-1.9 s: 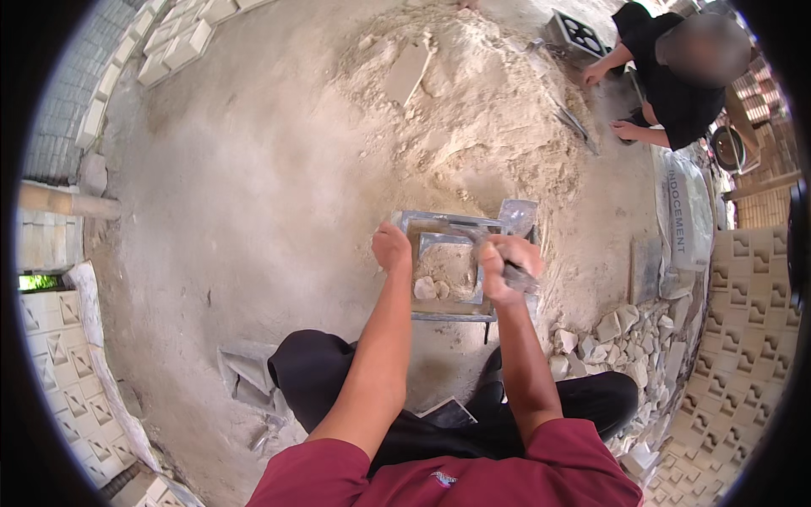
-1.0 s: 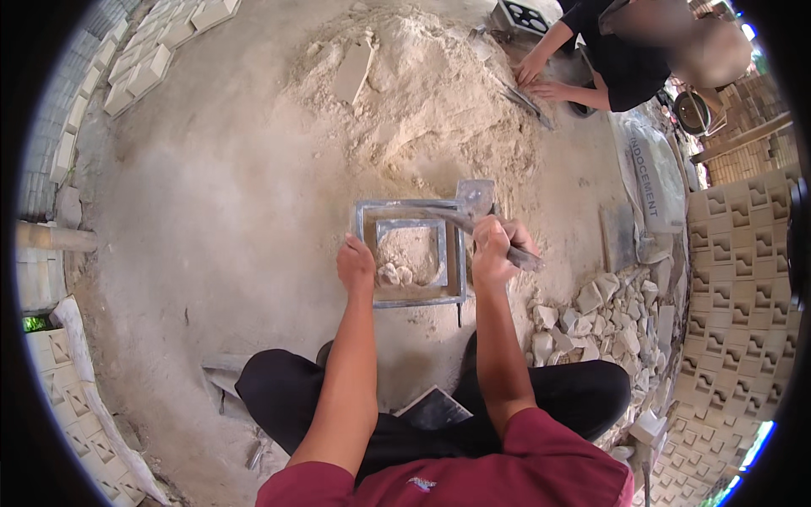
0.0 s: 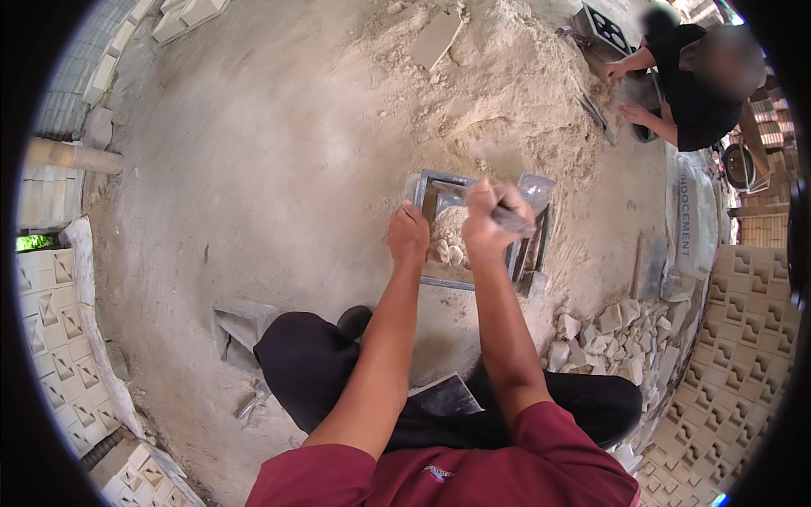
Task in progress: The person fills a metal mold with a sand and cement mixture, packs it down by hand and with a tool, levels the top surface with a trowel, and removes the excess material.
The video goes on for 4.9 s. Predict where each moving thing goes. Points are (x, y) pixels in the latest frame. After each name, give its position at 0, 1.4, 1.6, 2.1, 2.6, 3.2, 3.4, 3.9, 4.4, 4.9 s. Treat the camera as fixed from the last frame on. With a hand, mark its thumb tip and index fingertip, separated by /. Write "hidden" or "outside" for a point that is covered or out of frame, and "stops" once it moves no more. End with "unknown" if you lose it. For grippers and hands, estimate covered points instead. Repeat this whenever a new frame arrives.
wooden tamping stick: (487, 207) (504, 218) (496, 210) (537, 216) (545, 218) (552, 222) (548, 213) (554, 197) (536, 167) (544, 151)
right hand: (488, 178)/(486, 203) (495, 190)/(494, 209) (487, 190)/(490, 208) (523, 189)/(524, 208) (537, 192)/(535, 213) (540, 192)/(540, 212) (539, 186)/(533, 204) (532, 173)/(538, 203) (541, 132)/(542, 152) (551, 145)/(561, 130)

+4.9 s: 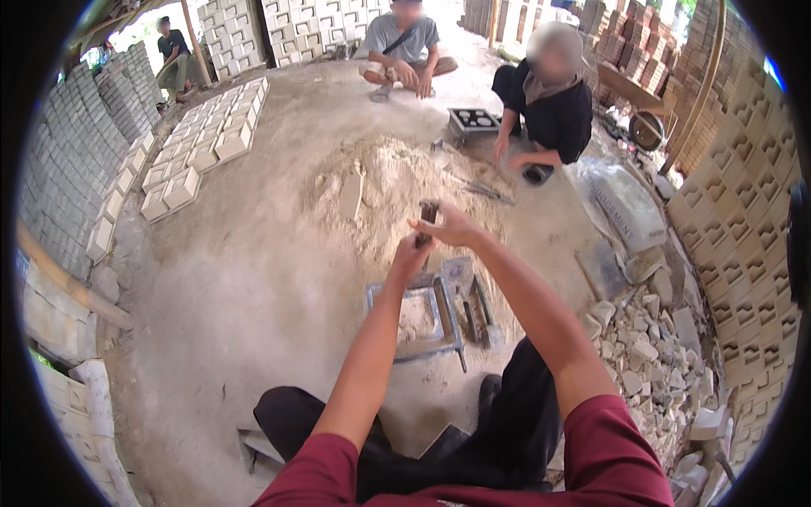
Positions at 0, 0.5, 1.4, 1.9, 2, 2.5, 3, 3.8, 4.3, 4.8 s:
wooden tamping stick: (424, 231) (408, 241) (398, 245) (375, 253) (369, 254) (365, 261) (383, 271) (418, 269) (421, 237) (448, 248)
left hand: (438, 243)/(431, 244) (425, 228)/(420, 241) (411, 233)/(409, 244) (386, 240)/(385, 250) (383, 241)/(380, 251) (375, 248)/(373, 259) (399, 258)/(396, 273) (432, 261)/(424, 274) (434, 240)/(425, 223) (366, 314)/(363, 329)
right hand: (413, 223)/(427, 212) (442, 217)/(455, 197) (452, 225)/(462, 212) (443, 230)/(451, 216) (436, 225)/(443, 211) (435, 231)/(441, 217) (444, 228)/(450, 216) (458, 216)/(468, 220) (405, 231)/(415, 230) (437, 226)/(441, 243)

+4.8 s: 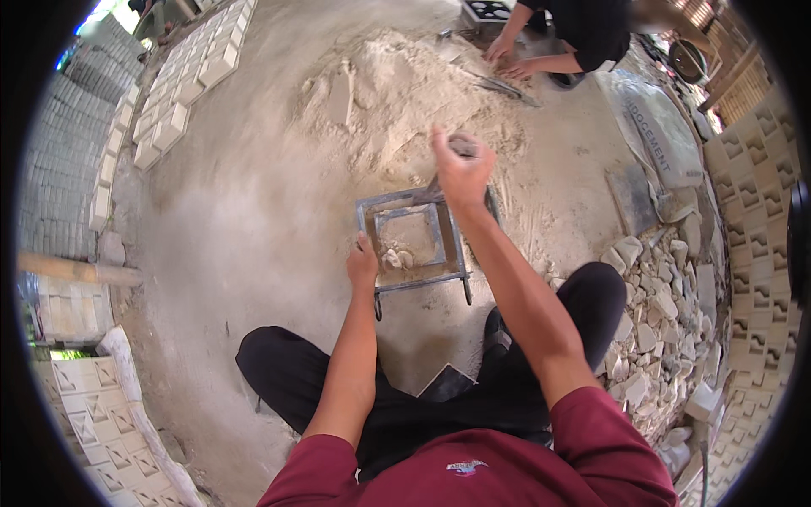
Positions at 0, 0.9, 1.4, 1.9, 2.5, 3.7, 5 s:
wooden tamping stick: (451, 162) (441, 195) (424, 201) (371, 196) (370, 186) (438, 178) (444, 159)
right hand: (436, 134)/(442, 156) (430, 160)/(431, 173) (410, 172)/(413, 190) (352, 173)/(360, 187) (341, 176)/(357, 190) (414, 160)/(428, 182) (421, 149)/(432, 161)

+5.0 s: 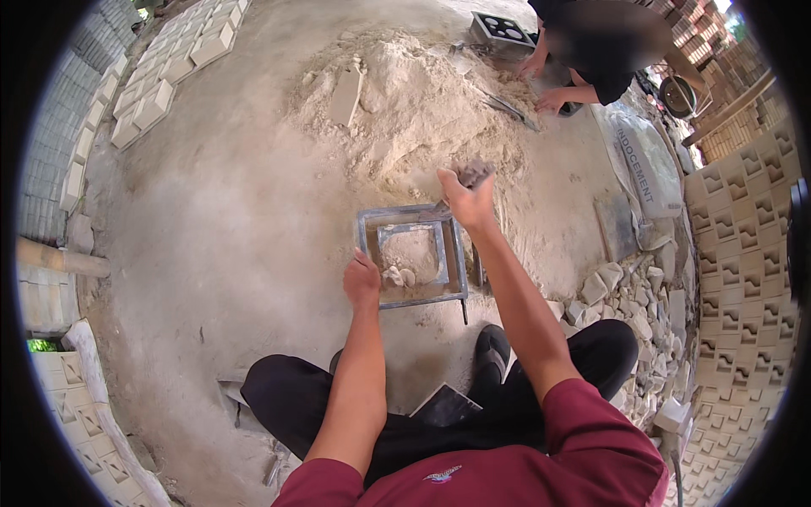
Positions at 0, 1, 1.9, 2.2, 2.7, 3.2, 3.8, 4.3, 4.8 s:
wooden tamping stick: (464, 185) (412, 184) (390, 213) (396, 198) (398, 213) (399, 211) (441, 206) (478, 209) (469, 197)
right hand: (442, 172)/(451, 185) (384, 182)/(400, 195) (350, 203)/(367, 213) (355, 187)/(368, 200) (366, 196)/(383, 216) (363, 192)/(386, 210) (407, 191)/(417, 205) (455, 185)/(458, 208) (440, 191)/(455, 210)

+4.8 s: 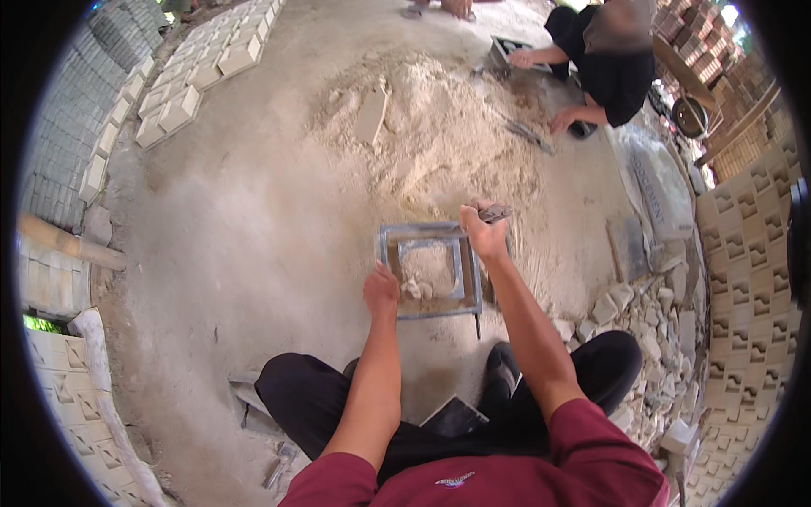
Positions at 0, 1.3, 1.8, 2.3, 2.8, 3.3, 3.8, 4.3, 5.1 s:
wooden tamping stick: (484, 218) (405, 205) (400, 204) (416, 214) (471, 216) (478, 219) (459, 214) (396, 221) (397, 231)
right hand: (458, 212)/(471, 230) (382, 205)/(397, 217) (382, 196)/(393, 210) (399, 205)/(416, 221) (451, 197)/(460, 212) (457, 206)/(469, 223) (435, 203)/(448, 219) (374, 214)/(390, 225) (373, 219)/(389, 232)

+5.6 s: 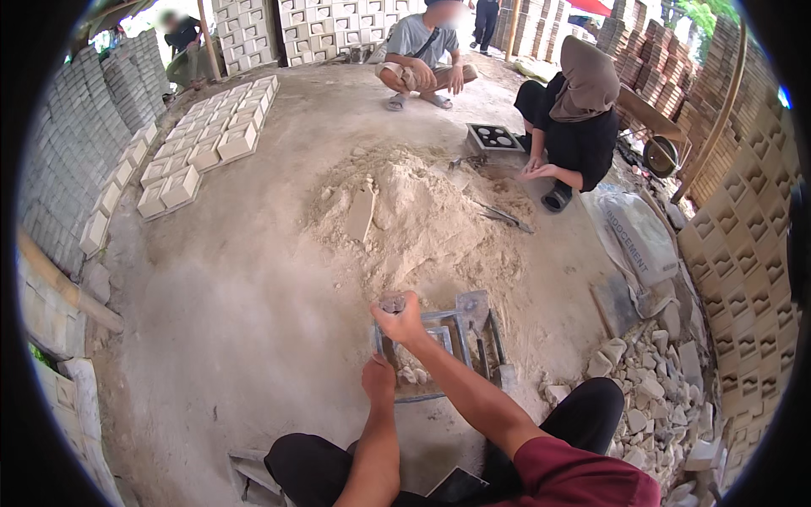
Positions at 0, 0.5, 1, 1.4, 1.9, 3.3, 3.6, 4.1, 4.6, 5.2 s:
wooden tamping stick: (394, 311) (403, 309) (411, 311) (445, 303) (470, 298) (395, 309) (408, 316) (413, 310) (443, 309) (456, 297)
right hand: (374, 302)/(388, 314) (377, 296)/(392, 309) (393, 302)/(408, 312) (424, 300)/(435, 312) (457, 292)/(469, 305) (370, 304)/(379, 310) (382, 310)/(392, 319) (390, 303)/(403, 312) (418, 296)/(433, 309) (437, 284)/(448, 304)

